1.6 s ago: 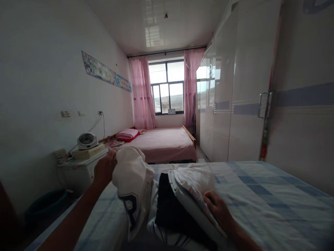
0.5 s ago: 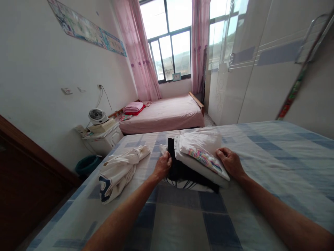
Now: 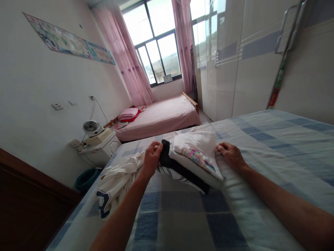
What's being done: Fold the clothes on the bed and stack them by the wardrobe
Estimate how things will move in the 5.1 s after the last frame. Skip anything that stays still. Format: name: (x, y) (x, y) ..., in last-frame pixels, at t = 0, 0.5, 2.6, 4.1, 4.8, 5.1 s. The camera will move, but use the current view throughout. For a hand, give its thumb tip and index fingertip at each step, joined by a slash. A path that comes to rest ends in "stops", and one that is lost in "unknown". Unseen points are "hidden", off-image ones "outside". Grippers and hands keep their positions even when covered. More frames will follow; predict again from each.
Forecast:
black garment: (175, 166) (133, 143) (106, 206) stops
light grey shirt with script lettering: (193, 169) (193, 169) (94, 141) (115, 171) stops
white T-shirt with colorful print: (197, 149) hidden (191, 180) (113, 130) (125, 159) (144, 145)
left hand: (164, 145)/(163, 149) (74, 96)/(79, 103) (25, 101)/(37, 104) (60, 102)/(68, 97) (128, 149)/(130, 151) (122, 126)/(128, 125)
right hand: (217, 146)/(216, 150) (213, 151)/(214, 153) (213, 153)/(213, 155) stops

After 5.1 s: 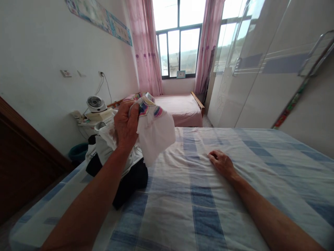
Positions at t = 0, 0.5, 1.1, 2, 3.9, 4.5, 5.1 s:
white T-shirt with colorful print: (151, 129) (181, 166) (186, 151) (179, 169) (179, 169) (180, 165) (195, 166)
left hand: (137, 105)/(141, 106) (179, 161)/(178, 161) (157, 137)/(160, 137) (166, 137)/(165, 133) (168, 138)/(168, 135) (167, 167)/(168, 157) (158, 159)/(161, 158)
right hand: (209, 155)/(209, 158) (198, 164)/(196, 162) (218, 140)/(217, 142) (222, 142)/(224, 136) (255, 166)/(251, 159) (195, 168)/(194, 171) (230, 151)/(228, 150)

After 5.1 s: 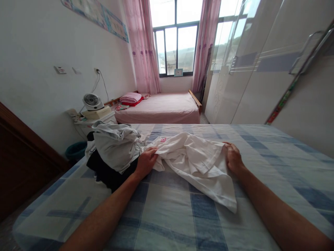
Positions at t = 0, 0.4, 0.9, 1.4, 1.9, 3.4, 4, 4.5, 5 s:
white T-shirt with colorful print: (193, 160) (190, 161) (190, 162) (193, 152) (196, 148) (198, 173) (196, 171) (201, 160) (194, 153)
left hand: (157, 153)/(161, 152) (145, 144)/(146, 148) (147, 144)/(149, 147) (139, 128)/(141, 129) (162, 112)/(161, 112) (160, 142)/(159, 137) (157, 142)/(156, 137) (157, 118)/(156, 120) (166, 164)/(171, 156)
right hand: (226, 145)/(224, 144) (202, 156)/(201, 150) (204, 154)/(202, 155) (248, 123)/(245, 127) (232, 108)/(233, 112) (230, 142)/(230, 143) (223, 136)/(223, 138) (233, 116)/(233, 119) (216, 150)/(212, 145)

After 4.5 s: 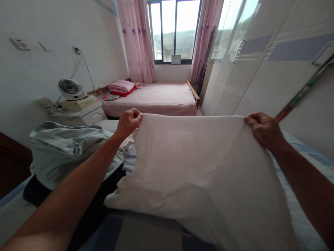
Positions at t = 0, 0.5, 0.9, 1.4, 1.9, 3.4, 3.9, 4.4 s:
white T-shirt with colorful print: (198, 174) (190, 166) (192, 160) (197, 151) (192, 149) (189, 165) (190, 172) (189, 172)
left hand: (143, 118)/(142, 120) (150, 189)/(157, 176) (149, 153)/(152, 156) (164, 167)/(164, 156) (146, 150)/(149, 149) (138, 203)/(149, 192) (138, 153)/(136, 156) (143, 146)/(146, 143)
right hand: (245, 119)/(244, 121) (221, 166)/(215, 157) (225, 173)/(223, 175) (221, 178)/(220, 176) (209, 190)/(205, 179) (292, 214)/(285, 205) (249, 175)/(254, 180) (247, 171)/(246, 168)

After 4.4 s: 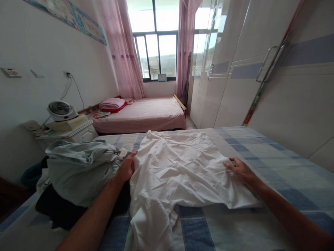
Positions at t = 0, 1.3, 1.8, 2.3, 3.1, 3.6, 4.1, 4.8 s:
white T-shirt with colorful print: (183, 173) (194, 177) (190, 189) (184, 186) (186, 179) (186, 178) (187, 176) (187, 179)
left hand: (140, 154)/(142, 152) (148, 212)/(154, 205) (137, 151)/(139, 154) unknown
right hand: (225, 162)/(225, 161) (276, 166)/(267, 161) (226, 148)/(224, 148) (206, 139)/(207, 140) (212, 131)/(212, 133) (210, 134)/(208, 132) (208, 131)/(208, 127) (209, 143)/(210, 138)

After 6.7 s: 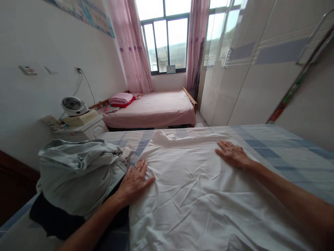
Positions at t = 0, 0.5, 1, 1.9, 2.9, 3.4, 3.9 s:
white T-shirt with colorful print: (193, 187) (193, 187) (197, 177) (197, 177) (205, 205) (206, 200) (200, 195)
left hand: (152, 176)/(148, 164) (162, 166)/(163, 159) (162, 135)/(160, 137) (157, 132)/(156, 129) (145, 164)/(152, 157) (152, 150)/(149, 152) (146, 144)/(146, 145)
right hand: (214, 151)/(214, 144) (222, 139)/(220, 135) (224, 134)/(224, 133) (227, 130)/(227, 131) (259, 163)/(251, 161) (233, 146)/(233, 148) (237, 140)/(238, 141)

